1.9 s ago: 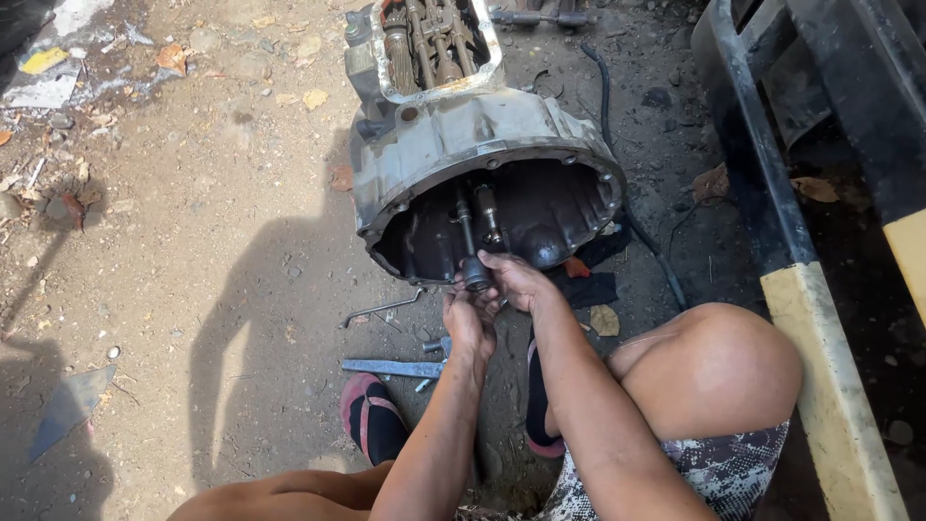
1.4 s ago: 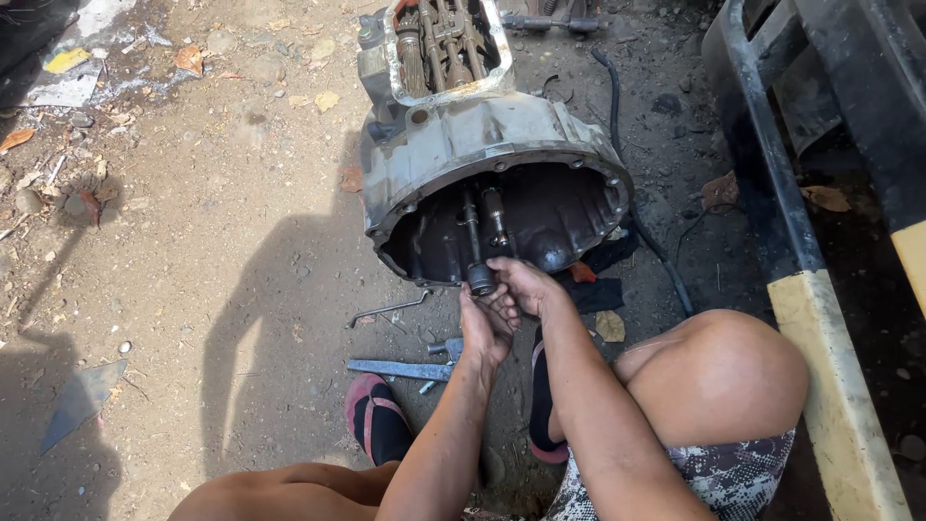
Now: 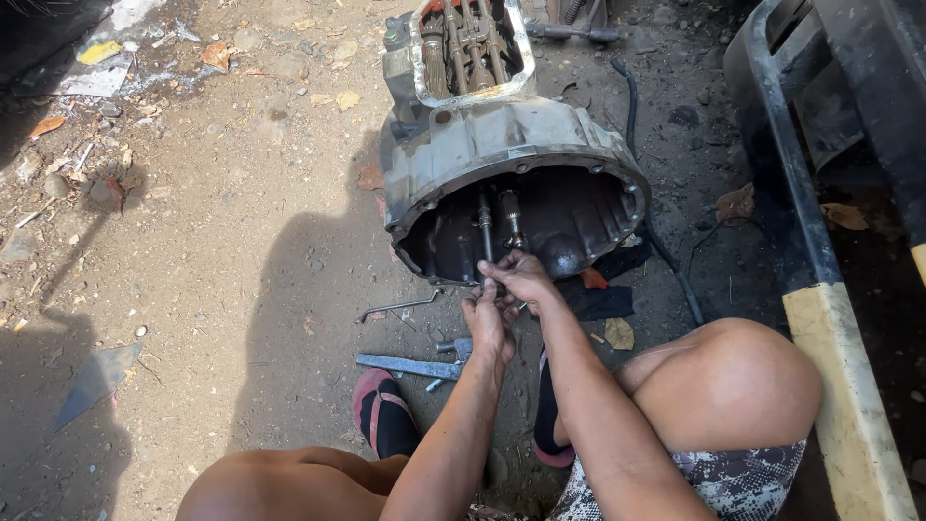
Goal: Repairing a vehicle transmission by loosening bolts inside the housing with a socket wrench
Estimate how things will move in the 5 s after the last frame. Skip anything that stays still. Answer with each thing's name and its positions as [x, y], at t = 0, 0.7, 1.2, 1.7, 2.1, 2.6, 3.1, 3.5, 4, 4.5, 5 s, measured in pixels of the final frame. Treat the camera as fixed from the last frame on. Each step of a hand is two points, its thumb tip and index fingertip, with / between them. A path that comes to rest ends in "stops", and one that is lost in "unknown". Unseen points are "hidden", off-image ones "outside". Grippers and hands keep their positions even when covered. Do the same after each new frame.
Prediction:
socket extension with black adapter: [488, 243] [492, 249] [488, 251] [489, 249] [485, 246] [488, 244] [490, 248] [487, 252] [510, 257] [546, 224] [547, 224]
left hand: [485, 278]/[480, 288] [478, 286]/[482, 289] [469, 284]/[496, 288] [472, 286]/[488, 293] [481, 278]/[479, 288] [480, 280]/[483, 291] [474, 283]/[495, 295] [477, 287]/[501, 298] [521, 291]/[516, 296] [554, 257]/[550, 262] [558, 259]/[549, 257]
right hand: [481, 267]/[500, 275] [503, 248]/[502, 267] [507, 245]/[501, 267] [495, 253]/[499, 269] [478, 267]/[487, 274] [483, 259]/[492, 274] [490, 263]/[490, 263] [487, 272]/[491, 277] [503, 267]/[504, 273] [547, 233]/[542, 240] [550, 236]/[545, 238]

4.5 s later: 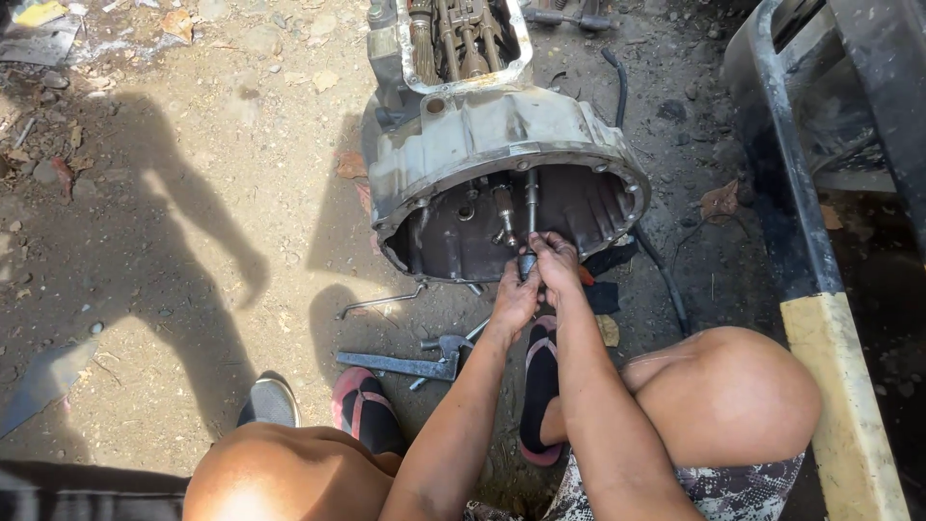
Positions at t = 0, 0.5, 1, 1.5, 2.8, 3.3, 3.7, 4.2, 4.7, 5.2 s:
socket extension with black adapter: [531, 224] [533, 225] [533, 222] [544, 207] [564, 210] [566, 207] [573, 206] [568, 199] [577, 204] [572, 206]
left hand: [539, 260]/[534, 264] [544, 263]/[534, 259] [544, 257]/[534, 255] [546, 238]/[558, 241] [575, 245]/[562, 238] [578, 235]/[567, 232] [576, 233]/[570, 228] [586, 233]/[569, 223] [568, 225]/[570, 223] [581, 242]/[566, 229]
right hand: [532, 234]/[527, 240] [535, 237]/[529, 239] [535, 234]/[531, 232] [562, 226]/[555, 235] [581, 237]/[576, 255] [562, 259]/[586, 250] [572, 239]/[580, 251] [604, 238]/[587, 251] [571, 246]/[593, 244] [611, 235]/[571, 256]

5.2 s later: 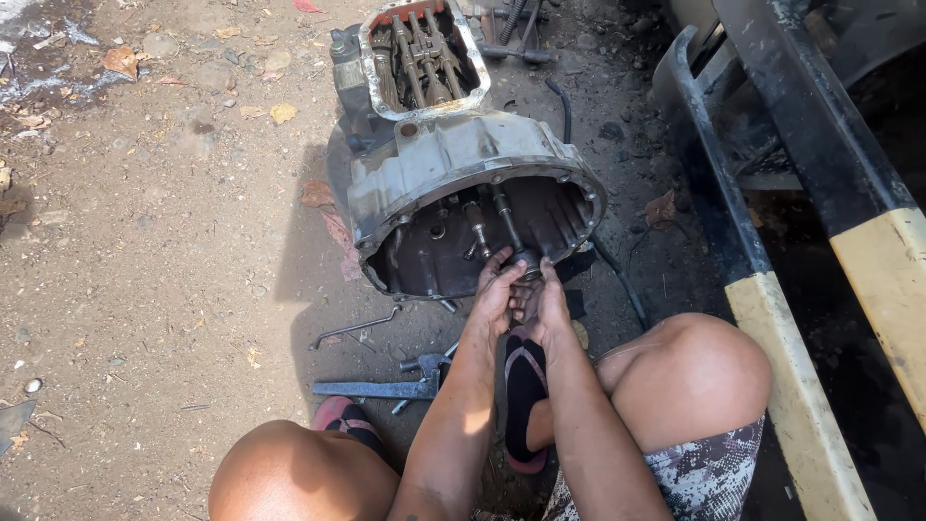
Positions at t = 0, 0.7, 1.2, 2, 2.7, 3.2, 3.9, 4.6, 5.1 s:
left hand: [523, 264]/[509, 253] [522, 258]/[520, 254] [508, 253]/[516, 258] [516, 259]/[518, 267] [511, 258]/[516, 266] [522, 263]/[523, 258] [529, 262]/[527, 259] stops
right hand: [549, 255]/[516, 277] [553, 264]/[528, 283] [508, 283]/[533, 266] [510, 288]/[535, 274] [510, 281]/[534, 276] [547, 266]/[513, 289] [554, 267]/[547, 279] [538, 271]/[547, 270] [521, 279]/[540, 277]

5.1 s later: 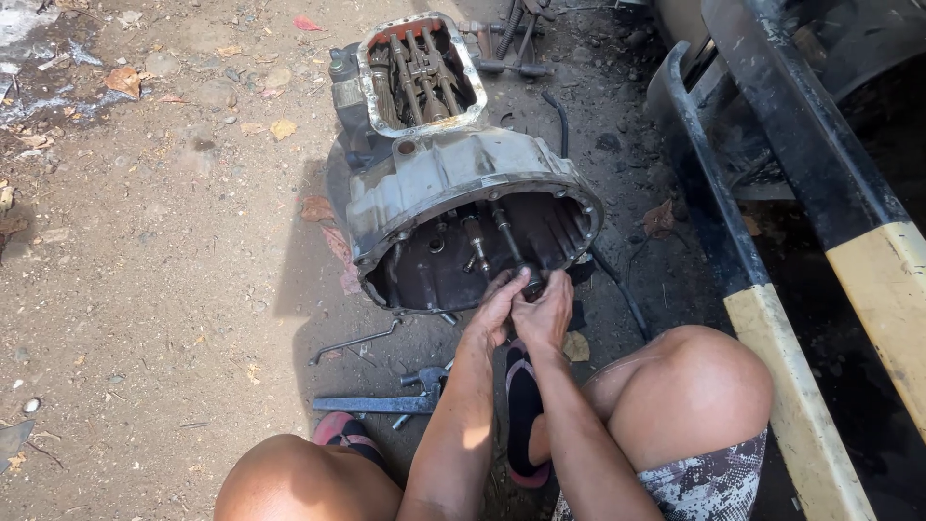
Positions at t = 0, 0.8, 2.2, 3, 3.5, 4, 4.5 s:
left hand: [525, 269]/[525, 270] [513, 264]/[520, 270] [504, 275]/[506, 264] [517, 271]/[518, 265] [502, 274]/[505, 264] [503, 271]/[507, 262] [513, 264]/[511, 264]
right hand: [520, 283]/[538, 281] [509, 285]/[537, 279] [536, 270]/[527, 288] [520, 281]/[535, 287] [536, 275]/[514, 295] [550, 277]/[523, 295] [541, 284]/[535, 293]

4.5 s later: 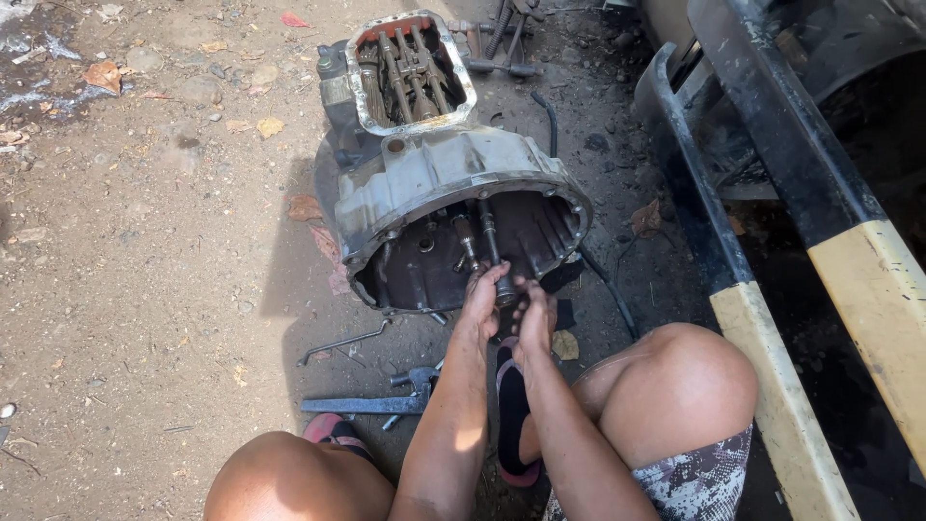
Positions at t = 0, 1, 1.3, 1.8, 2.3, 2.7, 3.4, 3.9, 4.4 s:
socket extension with black adapter: [493, 249] [490, 251] [488, 253] [492, 250] [492, 257] [460, 276] [437, 308] [434, 335] [415, 345]
left hand: [505, 262]/[503, 263] [502, 263]/[502, 265] [494, 264]/[496, 264] [494, 261]/[497, 257] [491, 269]/[495, 262] [461, 285]/[461, 278] [440, 326]/[442, 328] [439, 348]/[432, 352] [435, 349]/[425, 353]
right hand: [533, 282]/[526, 292] [520, 290]/[527, 293] [508, 289]/[507, 300] [510, 289]/[504, 304] [521, 275]/[527, 282] [496, 208]/[489, 223] [467, 224]/[475, 231] [453, 254]/[462, 257] [506, 261]/[498, 274]

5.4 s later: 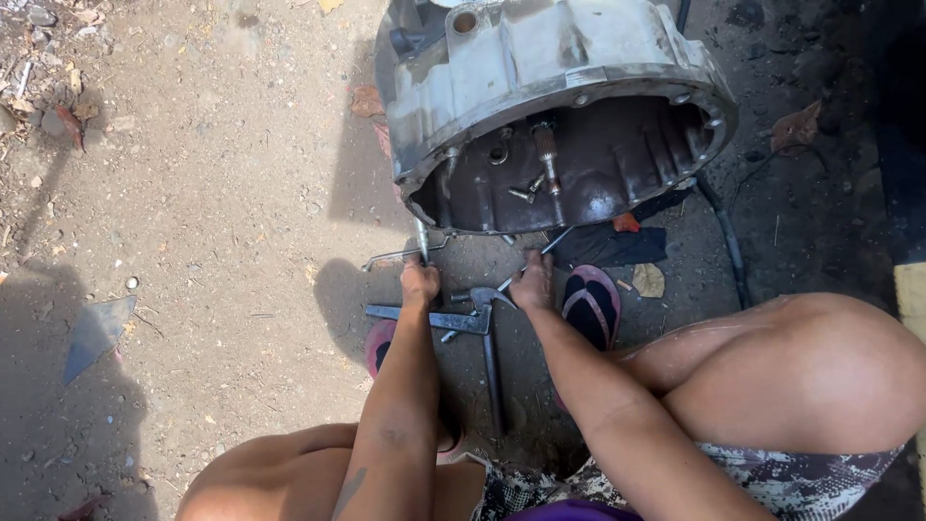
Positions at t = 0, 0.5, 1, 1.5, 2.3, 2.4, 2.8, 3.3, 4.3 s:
long chrome breaker bar: [538, 256] [551, 252] [616, 241] [587, 257] [373, 302] [346, 305] [366, 309] [302, 260] [192, 255]
deep metal socket: [508, 239] [508, 239] [508, 239] [508, 239] [508, 239] [488, 241] [472, 233] [414, 324] hidden
claw hammer: [489, 347] [488, 354] [498, 366] [476, 359] stops
left hand: [430, 262]/[423, 257] [502, 301]/[485, 285] [517, 304]/[503, 270] [536, 297]/[532, 273] [395, 305]/[392, 299] [373, 304]/[367, 302] [378, 313]/[377, 309] [328, 276]/[297, 272] [236, 274]/[225, 275]
right hand: [518, 271]/[525, 258] [534, 252]/[536, 262] [616, 219]/[607, 223] [611, 230]/[599, 241] [508, 233]/[506, 237] [482, 238]/[495, 239] [481, 242]/[492, 236] [432, 260]/[427, 254] [451, 250]/[434, 218]

